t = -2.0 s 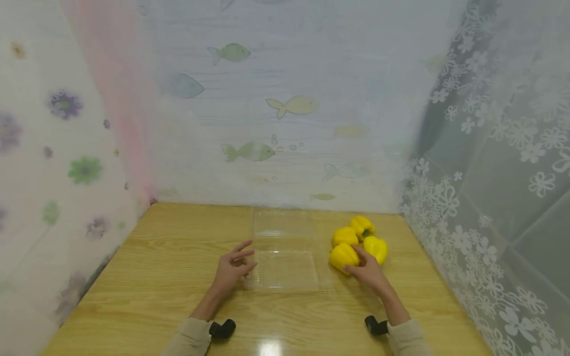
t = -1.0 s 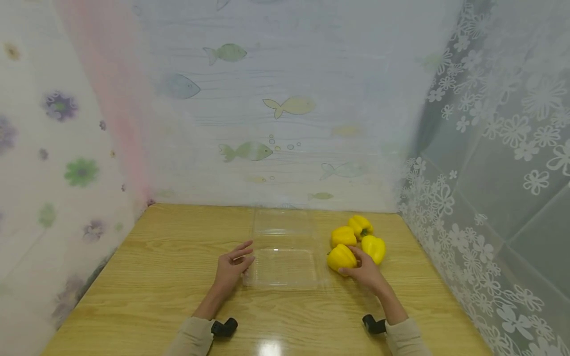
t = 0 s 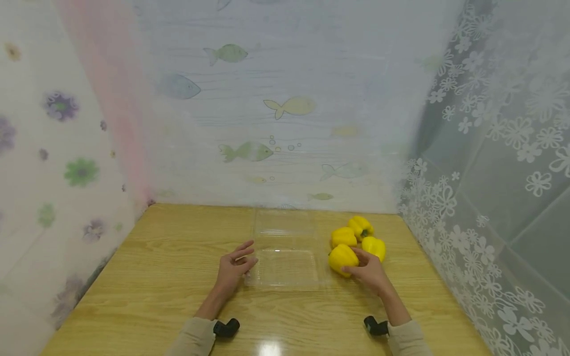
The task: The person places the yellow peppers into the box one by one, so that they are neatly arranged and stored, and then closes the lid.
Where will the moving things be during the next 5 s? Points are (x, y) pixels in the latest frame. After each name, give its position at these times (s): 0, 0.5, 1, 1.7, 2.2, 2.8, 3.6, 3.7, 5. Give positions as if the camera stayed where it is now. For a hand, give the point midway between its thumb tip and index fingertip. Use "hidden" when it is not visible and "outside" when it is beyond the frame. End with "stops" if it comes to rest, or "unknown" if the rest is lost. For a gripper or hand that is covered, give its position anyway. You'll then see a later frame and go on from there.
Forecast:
yellow bell pepper: (344, 260) (345, 250) (341, 248) (332, 248) (327, 245) (314, 239) (302, 238) (299, 239) (283, 241)
right hand: (343, 257) (347, 248) (342, 247) (334, 248) (328, 246) (316, 240) (303, 239) (301, 239) (283, 240)

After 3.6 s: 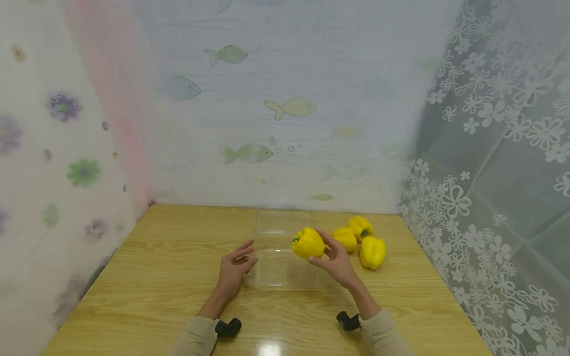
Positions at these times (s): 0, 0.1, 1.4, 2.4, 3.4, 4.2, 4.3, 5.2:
yellow bell pepper: (308, 243) (306, 244) (288, 247) (275, 253) stops
right hand: (309, 244) (307, 244) (288, 246) (274, 250) (273, 247) (273, 246) (274, 246) (283, 240)

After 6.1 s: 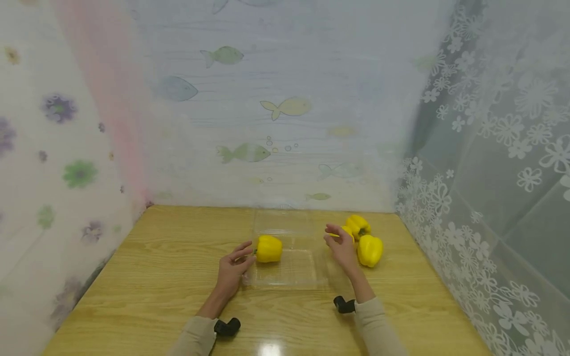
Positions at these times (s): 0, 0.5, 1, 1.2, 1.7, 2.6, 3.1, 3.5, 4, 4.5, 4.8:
right hand: (323, 230) (346, 228) (364, 237) (366, 243) (372, 248) (374, 249) (379, 248) (378, 247) (379, 241) (375, 240) (368, 241)

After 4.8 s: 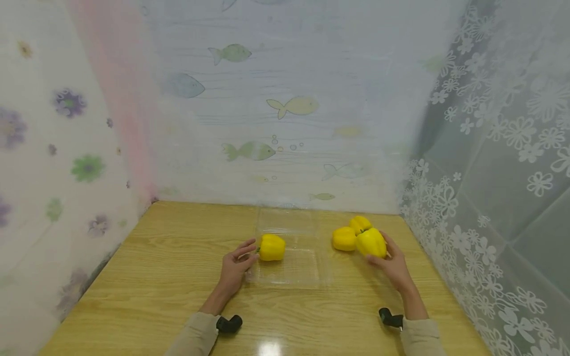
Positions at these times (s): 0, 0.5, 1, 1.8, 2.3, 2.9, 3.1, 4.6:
yellow bell pepper: (371, 243) (365, 242) (352, 243) (331, 247) (321, 247) (308, 245) (304, 243) (303, 239)
right hand: (371, 242) (364, 240) (354, 242) (331, 246) (321, 247) (309, 244) (305, 240) (303, 237)

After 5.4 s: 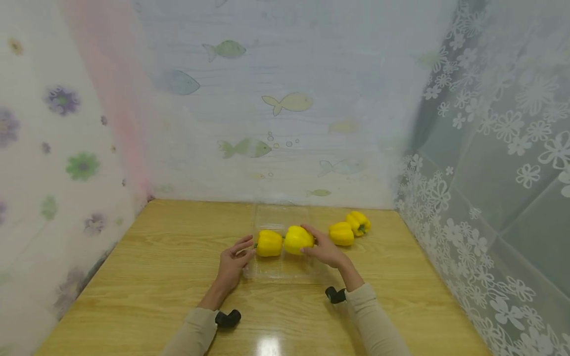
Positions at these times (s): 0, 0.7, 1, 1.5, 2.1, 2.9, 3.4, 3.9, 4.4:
right hand: (298, 236) (296, 240) (295, 239) (296, 240) (297, 239) (303, 239) (312, 233) (323, 232) (339, 224)

